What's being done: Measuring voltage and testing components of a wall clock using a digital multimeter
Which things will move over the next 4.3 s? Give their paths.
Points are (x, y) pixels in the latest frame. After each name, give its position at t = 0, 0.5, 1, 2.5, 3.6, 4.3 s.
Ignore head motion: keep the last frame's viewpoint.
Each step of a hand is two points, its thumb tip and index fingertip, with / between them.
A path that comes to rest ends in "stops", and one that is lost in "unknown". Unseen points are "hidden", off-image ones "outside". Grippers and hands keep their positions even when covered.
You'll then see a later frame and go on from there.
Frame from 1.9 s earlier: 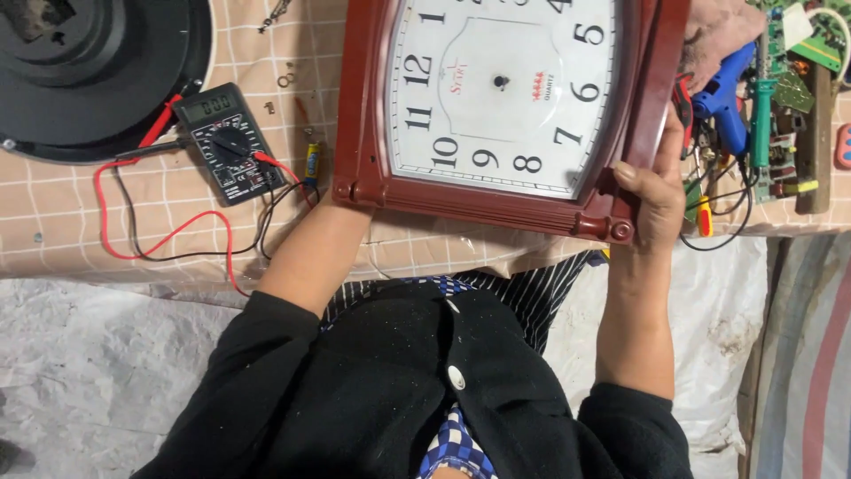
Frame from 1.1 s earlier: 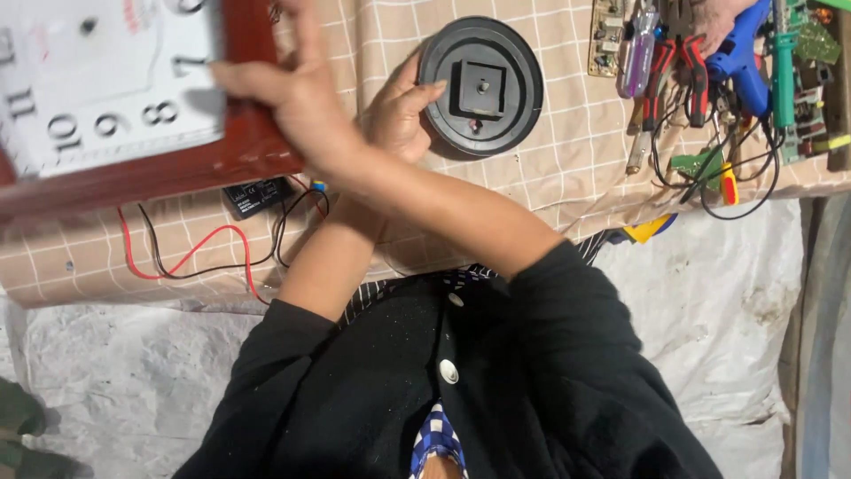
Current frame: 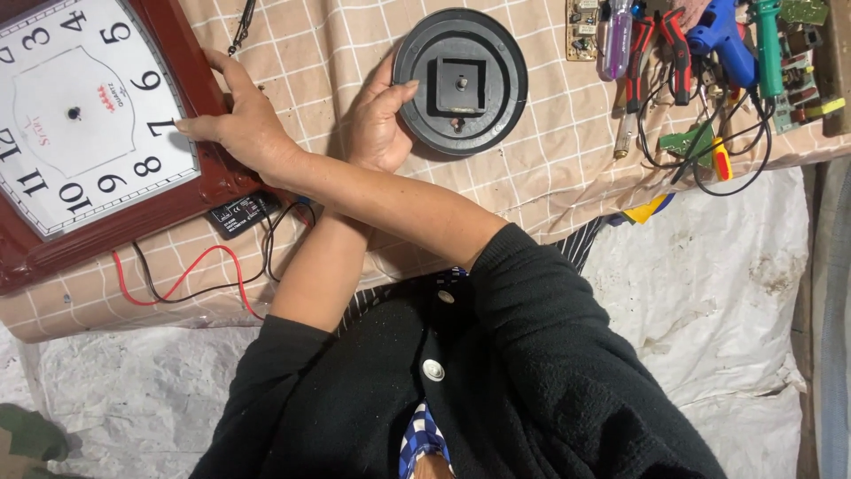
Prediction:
red-brown framed wall clock: (77, 117) (86, 117) (104, 112) stops
round black cover with square hole: (460, 82) (459, 79) (452, 61) (389, 40) (406, 57) (406, 48)
square black clock movement: (460, 87) (459, 83) (451, 67) outside stops
left hand: (412, 86)/(404, 41) (412, 87)/(404, 39) (401, 68)/(391, 25) (342, 48)/(323, 13) (366, 46)/(328, 9) (507, 1)/outside
right hand: (181, 124)/(197, 47) (214, 128)/(236, 53) outside outside outside (543, 1)/outside

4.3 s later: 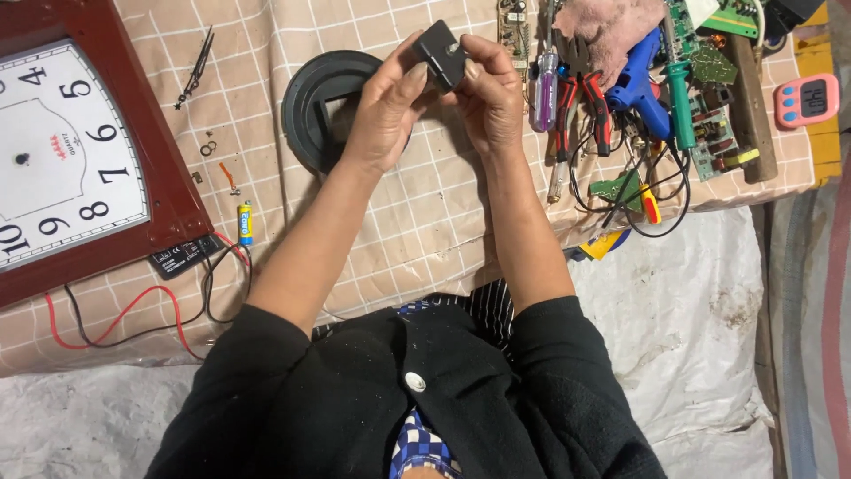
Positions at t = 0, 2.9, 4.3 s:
square black clock movement: (443, 55) (403, 71) (359, 54)
pink cloth: (606, 29) (673, 7) (365, 107)
left hand: (422, 73)/(423, 33) (374, 54)/(423, 52) (329, 31)/(368, 35)
right hand: (464, 70)/(467, 42) outside (408, 108)/(377, 95)

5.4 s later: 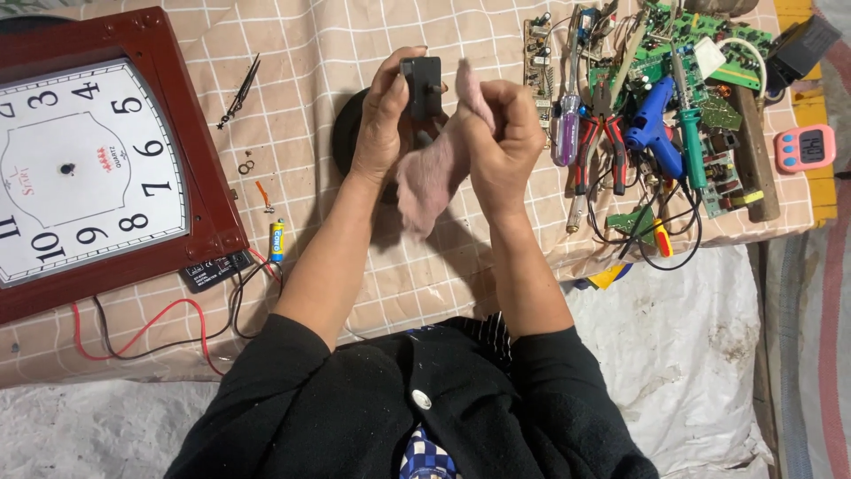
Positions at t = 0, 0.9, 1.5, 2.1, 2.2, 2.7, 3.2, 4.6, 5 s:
square black clock movement: (422, 88) (421, 105) (417, 104) (427, 97) (428, 90) (433, 103) (433, 95) (452, 112) (429, 105)
pink cloth: (439, 160) (469, 137) (445, 135) (429, 171) (432, 138) (446, 166) (424, 191) (472, 161) (458, 161)
left hand: (400, 79)/(420, 57) (398, 79)/(435, 74) (396, 82)/(429, 80) (417, 93)/(438, 76) (413, 94)/(434, 74) (416, 88)/(440, 76) (412, 88)/(434, 75) (432, 117)/(448, 64) (413, 82)/(449, 82)
right hand: (461, 112)/(468, 93) (492, 105)/(496, 68) (446, 137)/(439, 111) (435, 103)/(434, 82) (432, 118)/(427, 93) (461, 120)/(461, 94) (447, 130)/(451, 100) (493, 112)/(488, 87) (474, 123)/(475, 93)

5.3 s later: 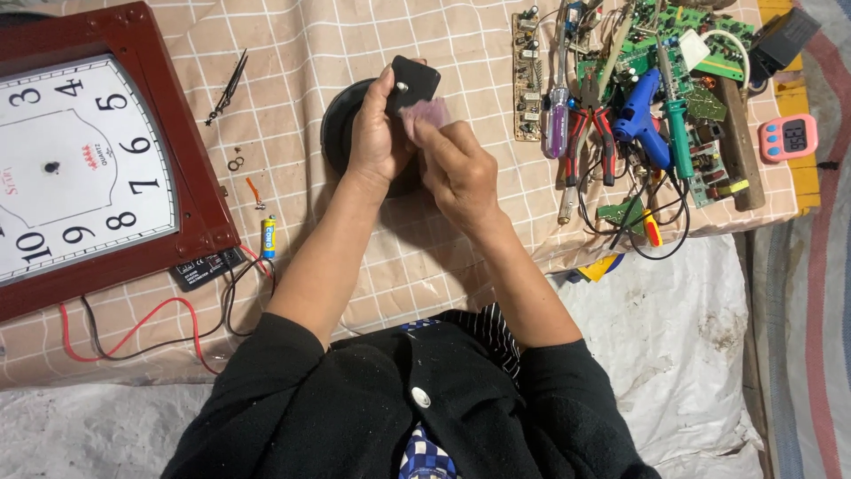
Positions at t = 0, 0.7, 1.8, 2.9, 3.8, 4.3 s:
square black clock movement: (412, 87) (418, 88) (422, 88) (419, 90) (470, 108) (480, 137)
pink cloth: (424, 126) (424, 164) (429, 169) (631, 147) (641, 142) (641, 142)
left hand: (388, 71)/(422, 70) (397, 72)/(425, 64) (403, 75)/(421, 55) (392, 68)/(430, 61) (396, 115)/(409, 111) (214, 237)/(179, 240)
right hand: (435, 138)/(425, 118) (439, 149)/(423, 124) (450, 118)/(457, 91) (679, 81)/(683, 96) (480, 120)/(483, 115) (496, 138)/(500, 151)

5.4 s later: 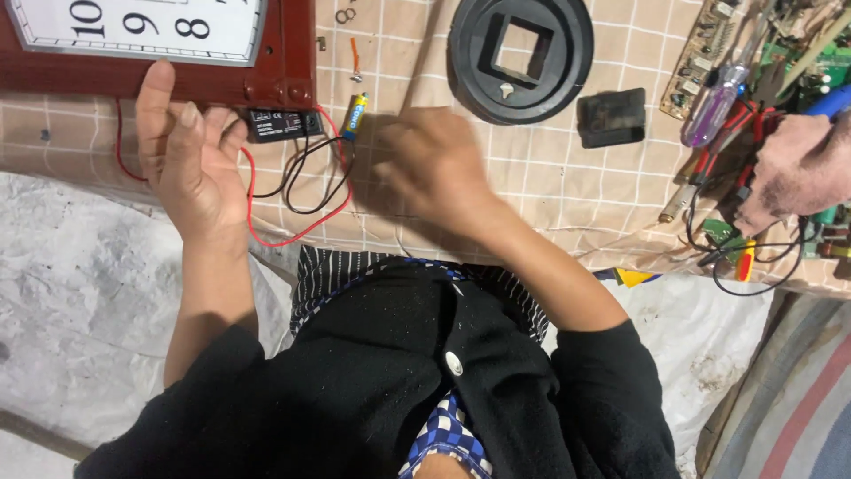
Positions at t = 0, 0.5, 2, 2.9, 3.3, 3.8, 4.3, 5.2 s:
red-brown framed wall clock: (146, 27) (118, 27) (151, 21) (195, 54) (192, 60) (196, 51) (208, 51) (242, 47)
black digital multimeter: (282, 125) (277, 126) (458, 148) stops
pair of red and black test probes: hidden hidden (333, 125) (333, 125) (333, 125) (351, 125) (350, 141) (704, 153)
left hand: (193, 112)/(165, 73) (132, 116)/(107, 65) (130, 122)/(143, 86) (168, 130)/(154, 89) (158, 128)/(161, 81) (169, 127)/(165, 81) (186, 124)/(153, 77) (206, 140)/(60, 141)
right hand: (387, 157)/(392, 129) (257, 145)/(298, 56) (452, 211)/(482, 137) (507, 180)/(529, 145) (310, 203)/(295, 169) (320, 182)/(324, 172) (371, 204)/(344, 180) (733, 177)/(740, 177)

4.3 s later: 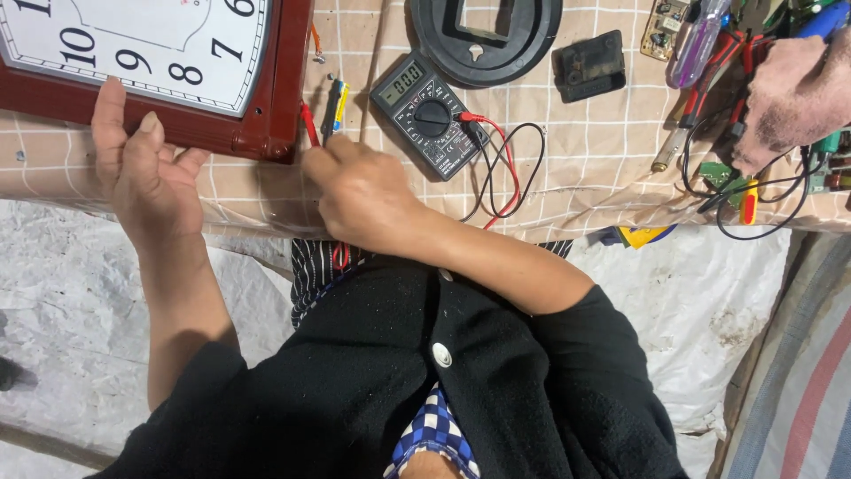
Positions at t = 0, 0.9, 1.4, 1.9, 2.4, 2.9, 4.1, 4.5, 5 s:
red-brown framed wall clock: (144, 43) (177, 32) stops
pair of red and black test probes: (319, 126) (687, 92) (640, 71) (624, 72) (624, 72) (624, 72) (631, 84) (628, 98) (651, 90)
left hand: (151, 128)/(110, 84) (175, 143)/(21, 157) (451, 196)/(386, 64) (443, 192)/(372, 70) (433, 194)/(366, 75) (435, 193)/(370, 74) (412, 199)/(393, 62) (422, 193)/(384, 58) (557, 164)/(571, 97)
right hand: (351, 190)/(320, 169) (721, 116)/(729, 115) (655, 105)/(662, 95) (591, 96)/(598, 84) (423, 126)/(441, 119) (422, 104)/(444, 121) (615, 103)/(642, 72) (620, 105)/(636, 110) (635, 106)/(655, 115)

